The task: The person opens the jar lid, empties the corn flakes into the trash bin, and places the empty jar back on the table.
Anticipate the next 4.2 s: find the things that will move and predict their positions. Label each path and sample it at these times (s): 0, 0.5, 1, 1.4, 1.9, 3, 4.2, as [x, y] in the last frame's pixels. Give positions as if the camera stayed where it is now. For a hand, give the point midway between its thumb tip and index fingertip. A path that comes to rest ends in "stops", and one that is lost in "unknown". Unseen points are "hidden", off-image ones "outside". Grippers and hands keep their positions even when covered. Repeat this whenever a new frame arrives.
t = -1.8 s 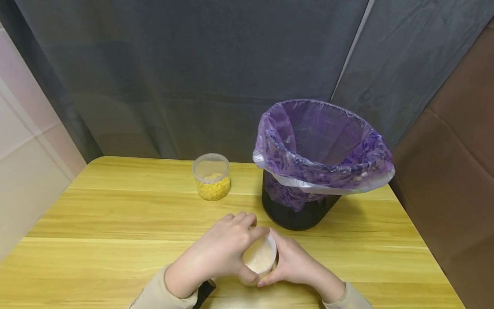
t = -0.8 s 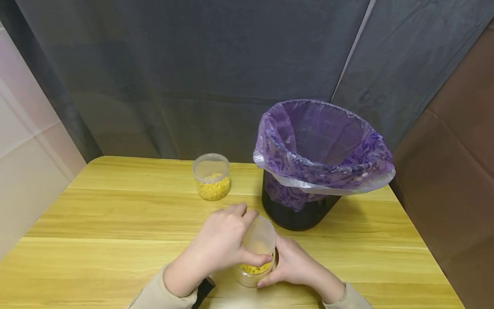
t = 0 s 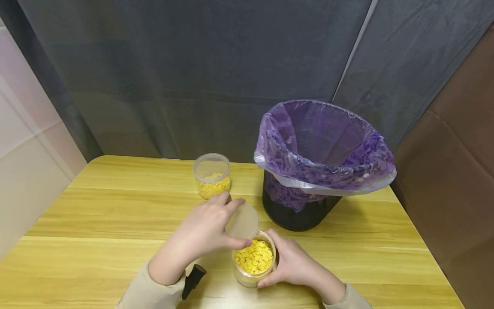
translucent round jar lid: [238, 223] [231, 217] [223, 215] [221, 218] [223, 224] [222, 227] [220, 227]
left hand: [236, 220] [228, 214] [220, 213] [217, 216] [217, 222] [217, 225] [216, 228]

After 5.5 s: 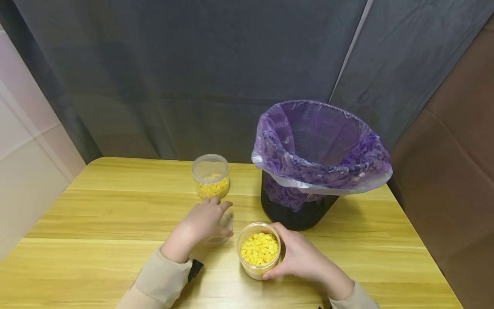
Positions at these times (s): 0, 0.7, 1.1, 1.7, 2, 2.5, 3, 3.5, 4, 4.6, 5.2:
clear plastic jar: [259, 251] [281, 238] [294, 238] [316, 229] [324, 227] [325, 225] [330, 223] [347, 216] [362, 200] [393, 175] [405, 152]
left hand: [222, 217] [234, 196] [239, 184] [253, 148] [261, 143] [268, 146] stops
right hand: [252, 250] [271, 239] [283, 236] [305, 229] [313, 229] [315, 228] [319, 226] [336, 220] [350, 203] [380, 173] [392, 146]

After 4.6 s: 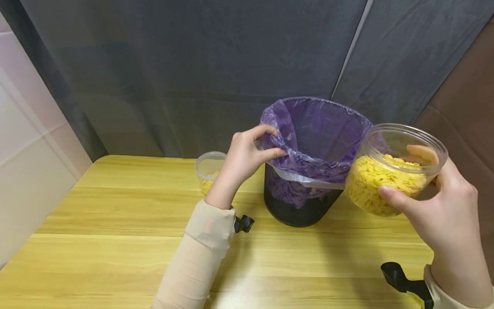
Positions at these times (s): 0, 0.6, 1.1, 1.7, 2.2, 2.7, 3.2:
clear plastic jar: [394, 170] [407, 147] [395, 130] [388, 118] [383, 112] [378, 109] [376, 106]
right hand: [382, 168] [394, 142] [384, 127] [378, 123] [371, 118] [368, 113] [366, 108]

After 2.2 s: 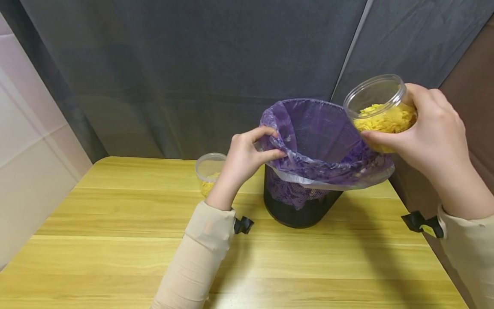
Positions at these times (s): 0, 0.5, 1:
right hand: [370, 119] [367, 114] [365, 110]

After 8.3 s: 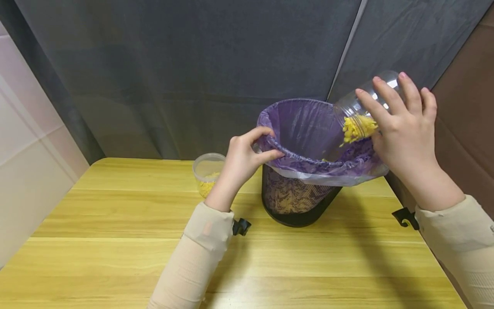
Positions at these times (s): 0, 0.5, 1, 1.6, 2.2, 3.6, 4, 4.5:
clear plastic jar: [368, 106] [368, 106] [368, 107] [368, 106] [366, 107] [363, 109] [361, 109] [356, 109]
right hand: [359, 111] [357, 113] [359, 112] [358, 111] [355, 110] [351, 115] [348, 114] [340, 114]

